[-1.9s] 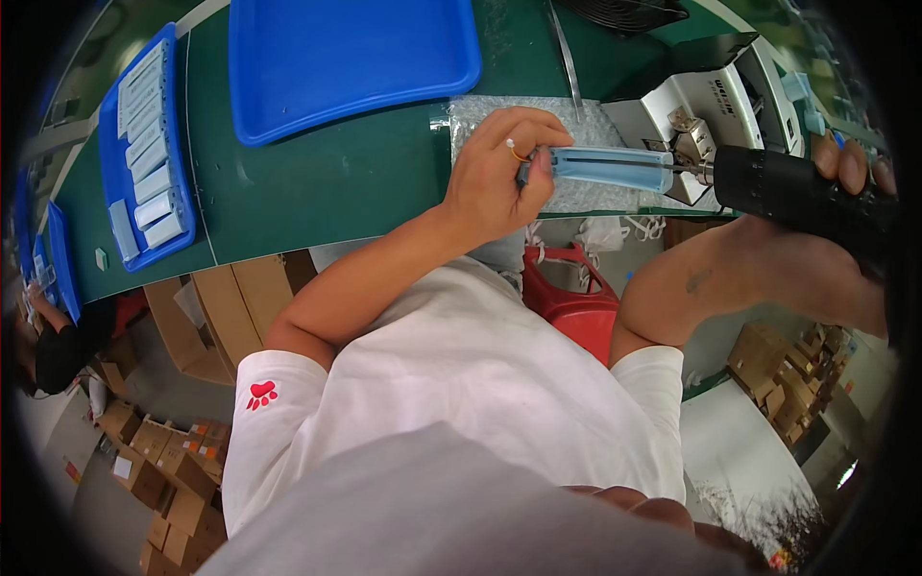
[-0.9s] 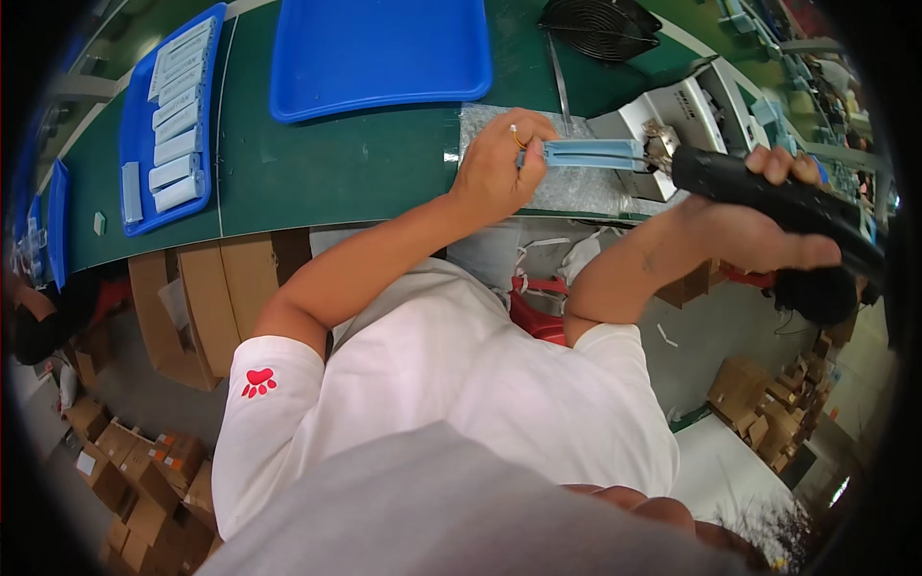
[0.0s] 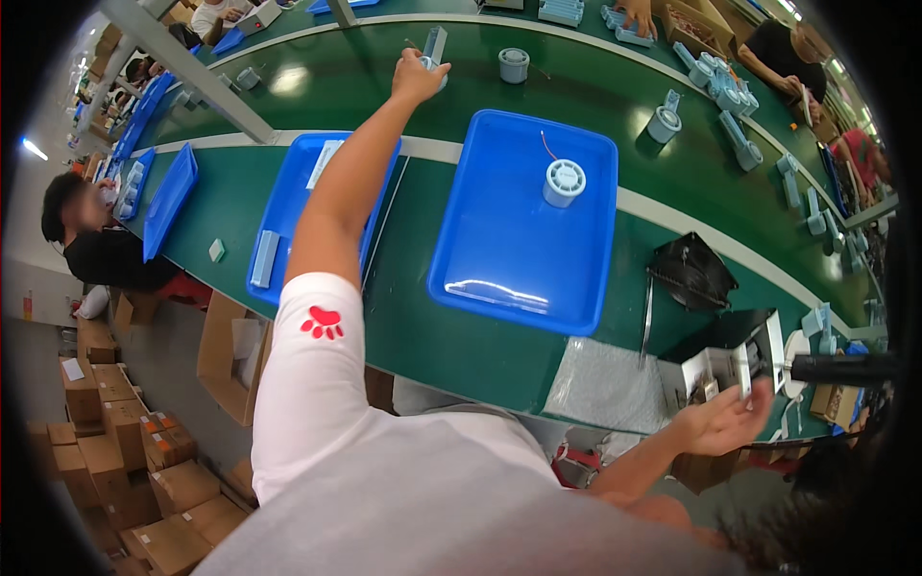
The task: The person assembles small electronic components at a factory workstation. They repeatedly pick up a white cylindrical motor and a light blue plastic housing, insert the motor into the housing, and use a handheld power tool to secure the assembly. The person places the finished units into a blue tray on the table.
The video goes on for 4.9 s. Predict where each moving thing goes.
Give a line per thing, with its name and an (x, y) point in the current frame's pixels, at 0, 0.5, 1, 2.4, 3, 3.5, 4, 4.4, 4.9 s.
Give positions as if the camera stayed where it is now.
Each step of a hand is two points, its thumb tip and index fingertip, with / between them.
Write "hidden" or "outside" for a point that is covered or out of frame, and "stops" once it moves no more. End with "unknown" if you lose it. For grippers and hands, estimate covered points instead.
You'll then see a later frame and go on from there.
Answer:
light blue fan assembly: (434, 55) (285, 130) (285, 130) (285, 130) (285, 130) (285, 130) hidden hidden hidden
cylindrical fan motor with wire: (513, 65) (529, 75) (303, 380) (472, 329) (486, 329) (515, 348) (546, 361) (548, 349) (548, 362)
light blue plastic handle housing: hidden hidden (352, 205) (572, 313) (574, 346) (578, 367) (593, 384) (587, 398) (579, 404)
left hand: (444, 67)/(413, 53) (542, 72)/(534, 55) (277, 360)/(286, 360) (487, 308)/(487, 308) (509, 333)/(513, 331) (530, 391)/(539, 326) (559, 409)/(575, 345) (569, 388)/(572, 333) (567, 383)/(566, 339)
right hand: (736, 385)/(763, 393) (544, 311)/(537, 297) (347, 214)/(341, 205) (566, 313)/(575, 279) (570, 356)/(578, 324) (588, 384)/(587, 363) (574, 402)/(609, 356) (549, 400)/(596, 380) (541, 404)/(595, 386)

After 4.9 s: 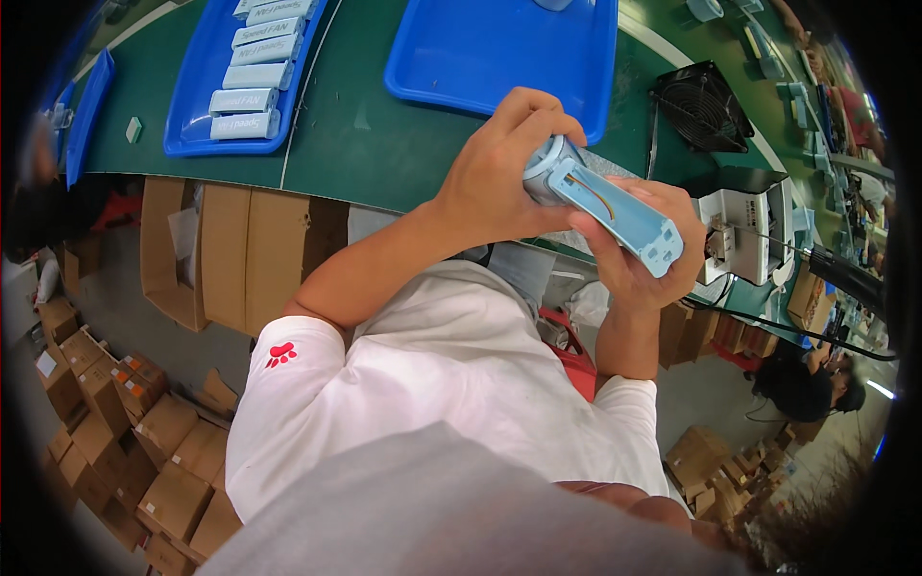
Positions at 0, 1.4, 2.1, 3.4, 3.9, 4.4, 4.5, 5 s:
black electric screwdriver: (847, 278) (847, 278) (847, 278) (818, 277) (786, 260) (778, 272) (776, 277) (817, 314)
cylindrical fan motor with wire: (547, 171) (583, 196) (591, 209) (594, 193) (600, 202) (600, 207) (599, 209) (593, 191)
light blue plastic handle housing: (615, 216) (644, 217) (614, 219) (649, 215) (657, 226) (656, 232) (655, 235) (649, 212)
left hand: (573, 201)/(577, 137) (600, 238)/(610, 173) (589, 192)/(606, 180) (614, 190)/(614, 186) (616, 194)/(616, 192) (613, 197)/(612, 195) (612, 199)/(611, 197) (611, 189)/(608, 186)
right hand: (557, 221)/(640, 189) (603, 227)/(653, 192) (589, 219)/(614, 190) (871, 299)/(879, 283) (867, 325)/(859, 263) (848, 359)/(855, 274) (845, 365)/(855, 276) (862, 378)/(876, 314)

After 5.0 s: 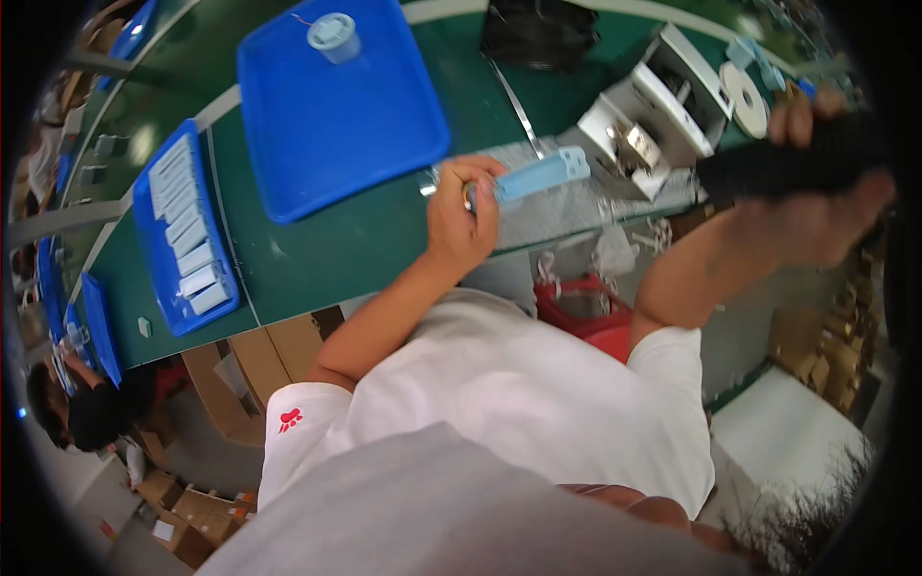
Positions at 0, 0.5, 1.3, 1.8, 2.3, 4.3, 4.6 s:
black electric screwdriver: (785, 163) (773, 133) (718, 148) (722, 164) (726, 181) hidden (724, 178)
cylindrical fan motor with wire: (473, 193) (485, 201) (487, 203) (487, 204) (490, 202) (499, 211) (504, 217)
light blue plastic handle housing: (540, 174) (549, 185) (553, 185) (555, 186) (556, 191) (565, 190) (571, 200)
left hand: (488, 180)/(484, 179) (495, 186)/(491, 185) (499, 186)/(493, 184) (500, 186)/(492, 183) (500, 184)/(494, 182) (531, 221)/(509, 178) (533, 226)/(511, 183)

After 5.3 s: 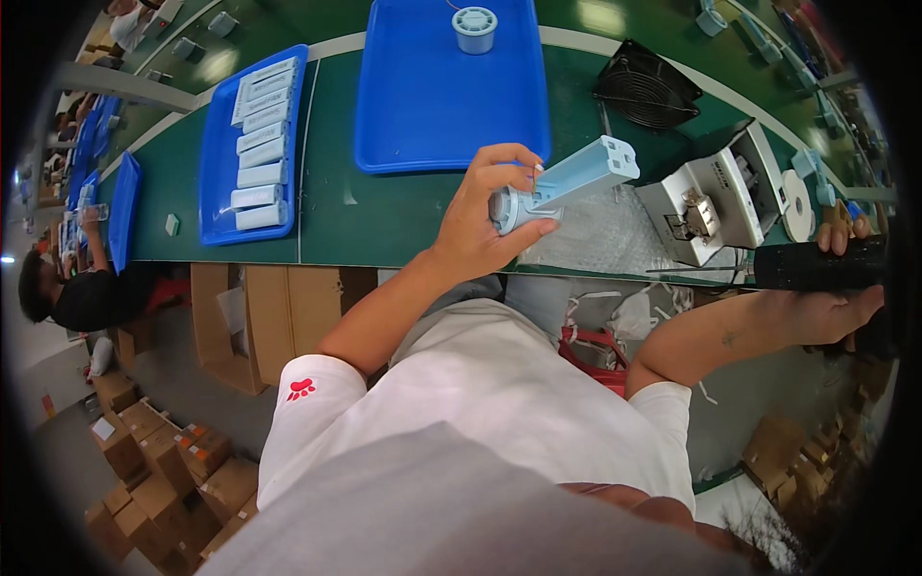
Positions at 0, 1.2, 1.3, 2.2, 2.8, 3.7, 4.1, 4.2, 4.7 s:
black electric screwdriver: (821, 265) (838, 231) stops
cylindrical fan motor with wire: (517, 210) outside outside hidden hidden hidden hidden hidden hidden
light blue plastic handle housing: (586, 170) outside outside hidden hidden hidden hidden hidden hidden
cylindrical fan motor with wire: (474, 30) (464, 30) (458, 33) (427, 210) (457, 212) (482, 207) (483, 213) (483, 213) (493, 216)
light blue plastic handle housing: hidden hidden hidden (247, 90) (570, 221) (634, 196) (579, 195) (562, 202) (567, 217)
left hand: (549, 223)/(538, 169) (489, 51)/(466, 17) (487, 56)/(468, 20) (237, 119)/(239, 120) (477, 242)/(449, 188) (494, 224)/(505, 175) (503, 232)/(510, 176) (508, 234)/(511, 173) (513, 239)/(521, 176)
right hand: (880, 316)/(874, 233) (572, 137)/(586, 96) (544, 128)/(558, 84) (434, 237)/(446, 171) (553, 221)/(590, 178) (642, 215)/(618, 168) (573, 216)/(565, 186) (555, 223)/(550, 197) (548, 236)/(550, 208)

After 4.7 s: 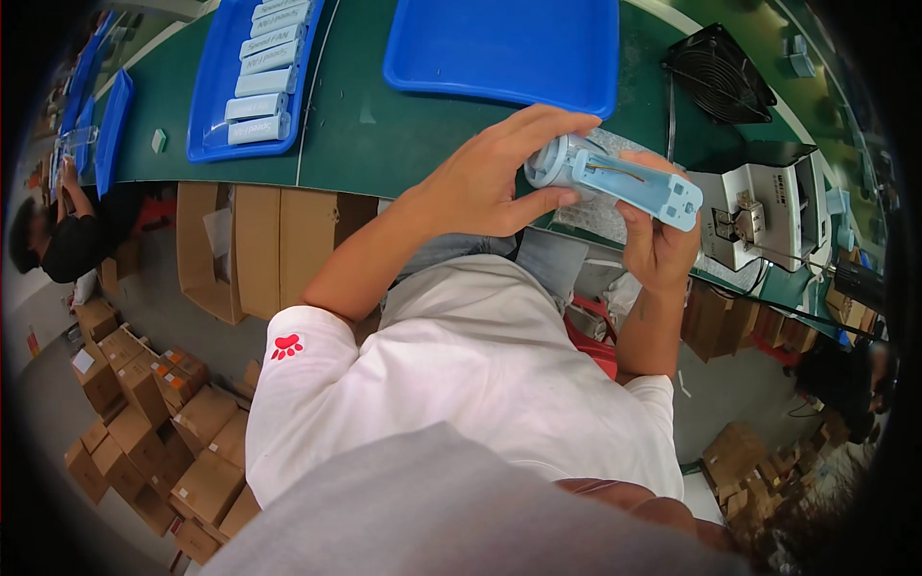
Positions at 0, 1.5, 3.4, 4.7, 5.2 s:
black electric screwdriver: (862, 279) (862, 279) (864, 267) hidden (886, 311)
cylindrical fan motor with wire: (556, 161) (599, 173) (605, 192) (612, 199) (610, 191)
light blue plastic handle housing: (635, 184) (645, 199) (660, 214) (676, 216) (669, 203)
left hand: (565, 193)/(593, 124) (618, 187)/(633, 165) (618, 216)/(621, 167) (630, 218)/(640, 170) (627, 214)/(634, 169)

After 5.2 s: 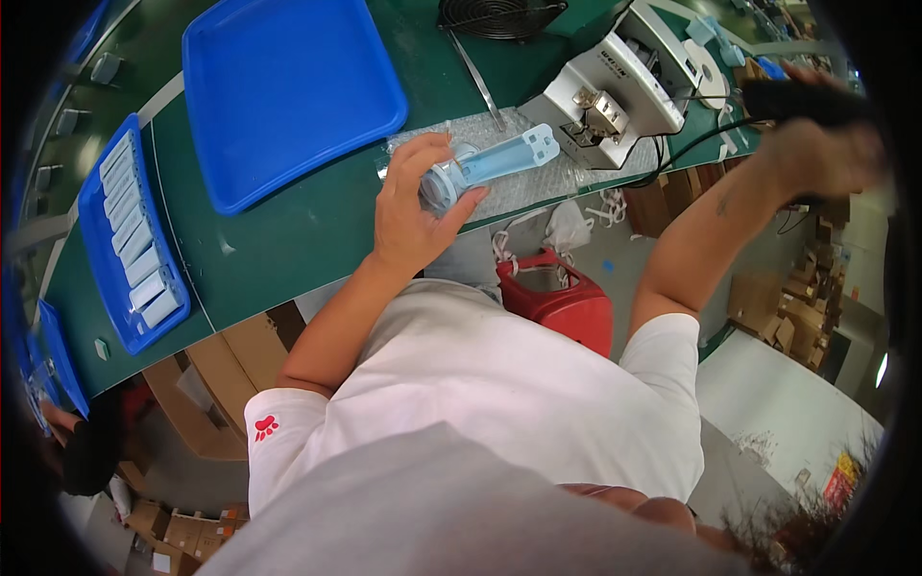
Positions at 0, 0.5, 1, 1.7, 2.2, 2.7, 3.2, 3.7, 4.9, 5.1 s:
black electric screwdriver: (807, 104) (733, 70) (726, 141) (679, 113) (688, 118) (713, 134) (734, 149) (689, 132) (766, 110) (724, 78)
light blue plastic handle housing: (507, 156) (505, 161) (518, 163) (519, 164) (520, 165) (510, 161) (521, 162) (526, 162) (496, 151) (491, 157)
left hand: (477, 190)/(452, 150) (472, 197)/(446, 163) (482, 195)/(450, 165) (488, 197)/(452, 173) (486, 193)/(460, 164) (477, 190)/(471, 142) (483, 189)/(474, 152) (485, 189)/(477, 153) (468, 188)/(456, 151) (466, 190)/(454, 155)

